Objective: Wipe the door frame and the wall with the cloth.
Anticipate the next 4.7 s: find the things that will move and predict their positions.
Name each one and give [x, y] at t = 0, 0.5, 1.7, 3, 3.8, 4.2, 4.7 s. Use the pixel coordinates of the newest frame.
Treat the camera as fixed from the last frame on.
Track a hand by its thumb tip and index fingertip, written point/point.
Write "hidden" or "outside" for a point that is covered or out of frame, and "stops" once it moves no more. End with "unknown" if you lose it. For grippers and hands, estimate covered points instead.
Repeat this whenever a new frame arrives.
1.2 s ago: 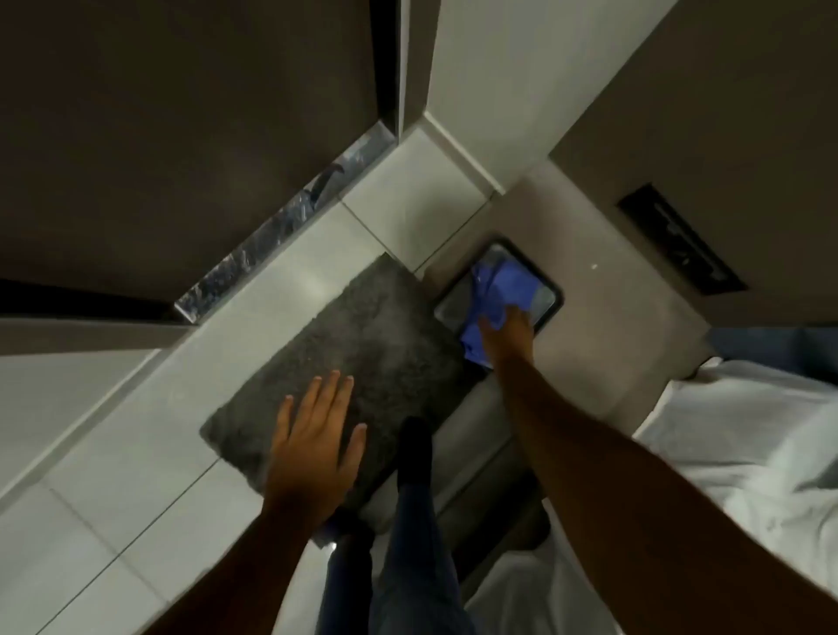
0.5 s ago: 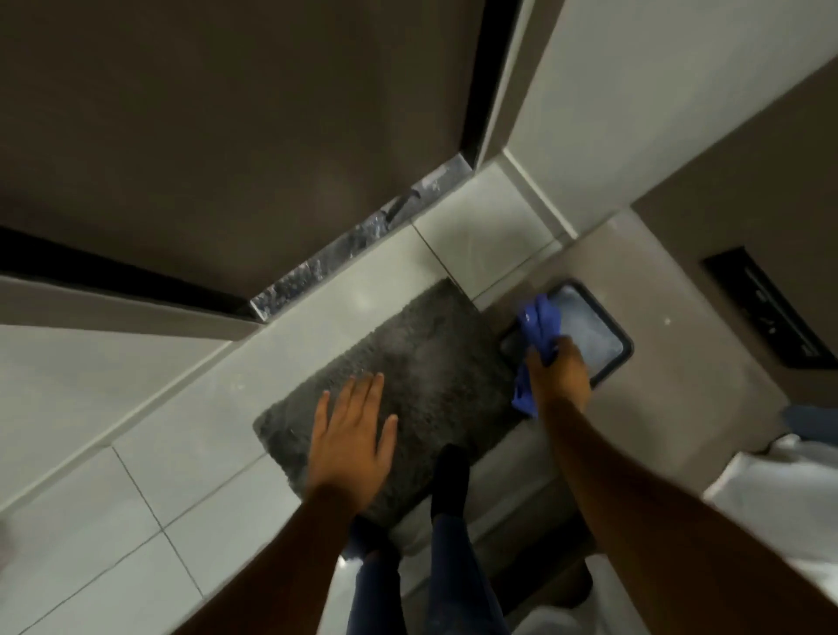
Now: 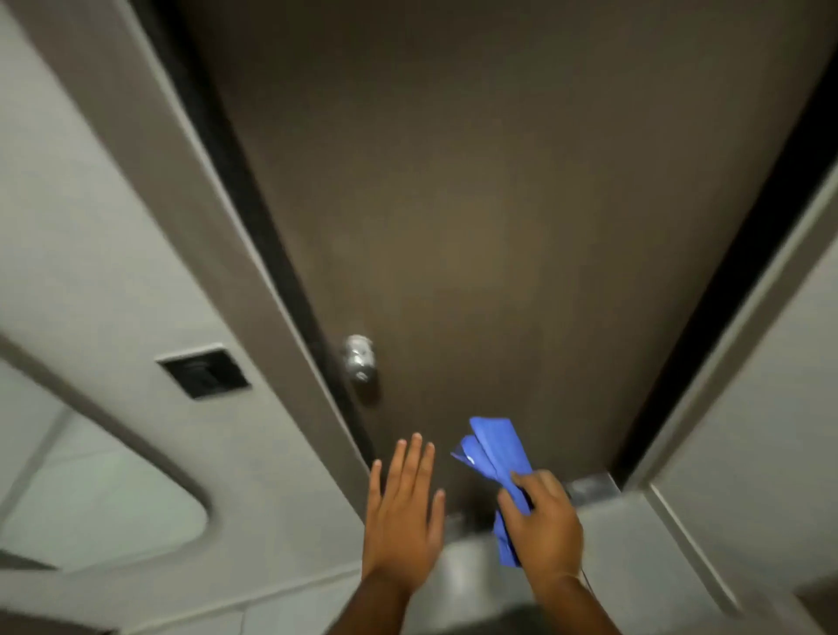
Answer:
blue cloth: [501, 478] [232, 246] outside [205, 274] [140, 123] outside outside
left hand: [434, 490]/[426, 444] [25, 153]/outside [28, 39]/outside outside outside outside [7, 37]/outside
right hand: [503, 503]/[508, 488] [243, 271]/[242, 259] outside [236, 312]/[183, 258] [182, 171]/[121, 90] outside outside

